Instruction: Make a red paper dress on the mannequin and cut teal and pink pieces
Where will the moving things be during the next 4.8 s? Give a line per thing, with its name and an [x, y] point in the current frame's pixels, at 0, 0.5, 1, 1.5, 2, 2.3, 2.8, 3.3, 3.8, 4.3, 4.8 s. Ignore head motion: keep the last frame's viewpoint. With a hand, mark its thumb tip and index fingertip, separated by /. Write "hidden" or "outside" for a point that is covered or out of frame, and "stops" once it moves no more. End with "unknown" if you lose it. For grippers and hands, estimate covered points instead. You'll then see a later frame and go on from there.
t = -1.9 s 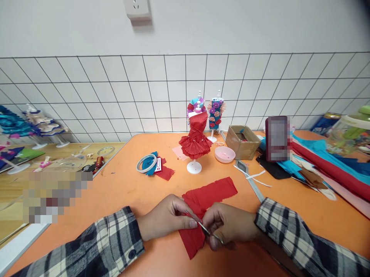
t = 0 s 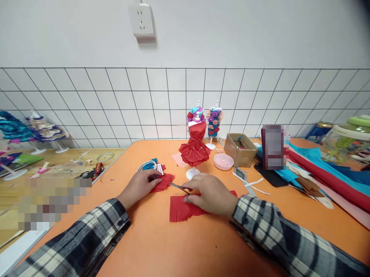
small metal scissors: [184, 189] [171, 183] [173, 181] stops
long red paper strip: [195, 207] [186, 203] [186, 203] [187, 199] [191, 199] [190, 199] [190, 196] [189, 195] [190, 198] [189, 198] [192, 195]
left hand: [161, 179]/[162, 177] [163, 188]/[166, 189] [166, 187]/[169, 187] [166, 218]/[166, 213] [175, 224]/[179, 212] [163, 204]/[167, 205] [152, 206]/[165, 202] [162, 195]/[158, 200] [156, 194]/[148, 202] [150, 197]/[145, 198] [173, 228]/[181, 197]
right hand: [186, 197]/[182, 189] [177, 191]/[179, 187] [180, 183]/[176, 180] [208, 212]/[203, 209] [214, 210]/[208, 209] [217, 205]/[212, 205] [219, 197]/[216, 201] [221, 194]/[217, 198] [231, 201]/[226, 203] [228, 197]/[230, 205] [220, 198]/[227, 204]

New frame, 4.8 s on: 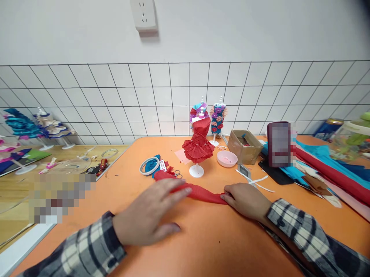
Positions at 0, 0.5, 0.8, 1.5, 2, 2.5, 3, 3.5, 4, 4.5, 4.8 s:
long red paper strip: [195, 192] [192, 200] [190, 197] [192, 199] [190, 200] [193, 199] [190, 194] [190, 195] [191, 195] [188, 206] [193, 204]
left hand: [176, 222]/[185, 192] [190, 242]/[198, 205] [168, 193]/[174, 189] [162, 204]/[157, 201] [156, 197]/[155, 195] [160, 216]/[178, 203] [169, 239]/[177, 200] [172, 243]/[178, 199] [171, 239]/[176, 200] [221, 254]/[217, 221] [217, 250]/[216, 221]
right hand: [223, 195]/[230, 201] [221, 197]/[230, 204] [220, 200]/[228, 203] [233, 199]/[237, 205] [226, 195]/[239, 202] [226, 193]/[237, 199] [193, 234]/[185, 197] [204, 222]/[199, 197] [219, 203]/[214, 192] [222, 204]/[212, 196] [225, 204]/[228, 201]

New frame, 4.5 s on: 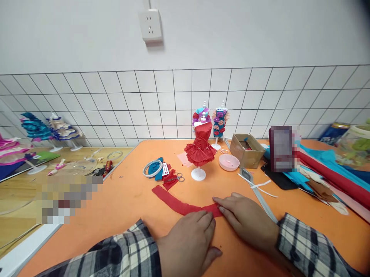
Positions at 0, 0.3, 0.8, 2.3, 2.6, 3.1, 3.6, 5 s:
long red paper strip: [190, 209] [196, 208] [197, 206] [194, 205] [193, 206] [192, 206] [191, 206] [202, 200]
left hand: [223, 258]/[219, 225] [218, 254]/[218, 225] [215, 248]/[218, 217] [221, 257]/[216, 213] [222, 258]/[216, 213] [221, 256]/[216, 213] [220, 256]/[216, 209] [199, 239]/[200, 203]
right hand: [224, 208]/[214, 200] [227, 208]/[230, 204] [230, 202]/[237, 208] [232, 200]/[240, 209] [241, 189]/[245, 196] [233, 221]/[221, 202] [236, 209]/[226, 192] [212, 222]/[203, 199]

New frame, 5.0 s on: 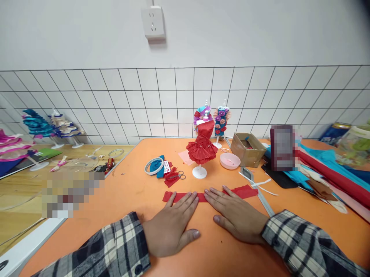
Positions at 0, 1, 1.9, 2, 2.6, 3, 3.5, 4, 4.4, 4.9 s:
long red paper strip: [203, 197] [199, 202] [195, 154] [198, 151] [214, 146] [209, 146] stops
left hand: [201, 235]/[201, 200] [175, 201]/[181, 204] [184, 147]/[183, 151] [187, 141]/[187, 145] [192, 139]/[192, 141] [193, 138]/[194, 140] [193, 140]/[195, 140] [197, 140]/[197, 140] [204, 150]/[199, 138] [201, 148]/[198, 138]
right hand: [213, 219]/[204, 197] [217, 205]/[210, 200] [205, 155]/[200, 152] [207, 151]/[204, 149] [213, 144]/[211, 134] [213, 142]/[210, 134] [211, 144]/[209, 146] [210, 144]/[211, 146] [211, 142]/[211, 143] [210, 145]/[211, 148]

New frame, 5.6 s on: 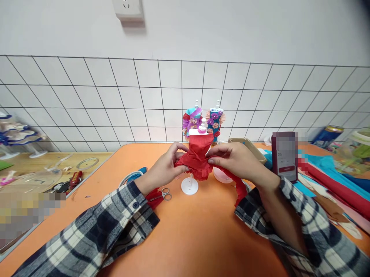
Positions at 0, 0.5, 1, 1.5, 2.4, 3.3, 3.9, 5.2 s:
long red paper strip: [207, 163] [203, 163] [205, 174] [211, 175] [207, 176] [201, 182] [194, 190] [194, 197]
mannequin in red paper dress: [197, 158] [194, 158] [192, 165] [192, 172] [187, 179] [191, 174] [181, 176] [185, 193]
left hand: [192, 167]/[190, 153] [204, 171]/[195, 151] [196, 171]/[195, 163] [193, 182]/[196, 166] [183, 192]/[196, 170] [185, 173]/[196, 165] [188, 185]/[187, 167] [204, 215]/[201, 193]
right hand: [211, 160]/[206, 161] [207, 160]/[206, 164] [210, 171]/[208, 176] [209, 175]/[208, 179] [203, 171]/[201, 173] [200, 177]/[205, 176] [197, 187]/[200, 188] [198, 188]/[202, 191]

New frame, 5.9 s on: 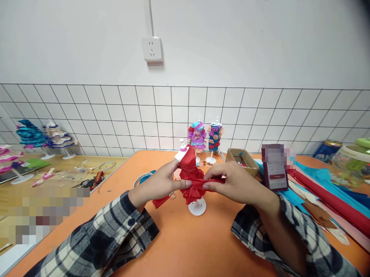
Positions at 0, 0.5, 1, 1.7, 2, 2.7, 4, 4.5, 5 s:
mannequin in red paper dress: [191, 175] [195, 181] [195, 181] [192, 190] [194, 181] [190, 186] [193, 182] [194, 186] [194, 183]
left hand: [192, 182]/[194, 167] [195, 189]/[203, 171] [203, 186]/[204, 166] [194, 200]/[200, 187] [191, 186]/[196, 169] [192, 190]/[195, 179] [197, 185]/[198, 172] [195, 193]/[201, 177] [196, 178]/[202, 173]
right hand: [204, 184]/[206, 187] [206, 176]/[206, 181] [206, 179]/[207, 183] [204, 185]/[200, 188] [203, 181]/[205, 185] [205, 187]/[205, 191] [207, 178]/[206, 183] [204, 183]/[202, 183] [200, 181]/[202, 183]

